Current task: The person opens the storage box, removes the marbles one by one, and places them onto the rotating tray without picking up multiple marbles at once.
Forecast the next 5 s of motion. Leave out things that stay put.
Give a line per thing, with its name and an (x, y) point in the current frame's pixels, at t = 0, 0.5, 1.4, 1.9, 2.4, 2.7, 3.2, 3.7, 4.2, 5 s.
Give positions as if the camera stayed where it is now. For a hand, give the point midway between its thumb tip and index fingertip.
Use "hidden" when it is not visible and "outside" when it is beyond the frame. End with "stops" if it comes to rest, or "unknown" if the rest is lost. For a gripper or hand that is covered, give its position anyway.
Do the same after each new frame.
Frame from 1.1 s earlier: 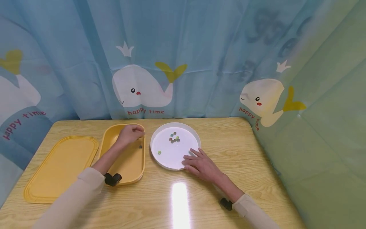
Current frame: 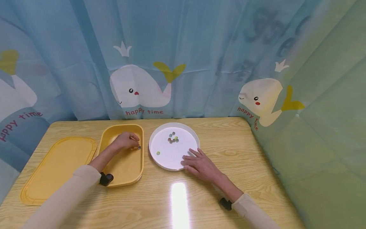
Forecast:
dark glass marble: (140, 148) (140, 147) (140, 148) (140, 145) (142, 141) (145, 139) (156, 139) (167, 141) (172, 143) (175, 144)
left hand: (138, 144) (139, 146) (139, 149) (139, 145) (141, 141) (144, 139) (155, 140) (166, 142) (172, 144) (174, 145)

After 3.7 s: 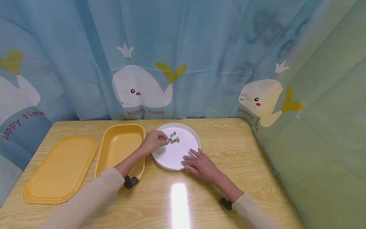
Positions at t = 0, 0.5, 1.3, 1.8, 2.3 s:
dark glass marble: (168, 141) (173, 143) (175, 144) (176, 144) hidden
left hand: (167, 142) (172, 144) stops

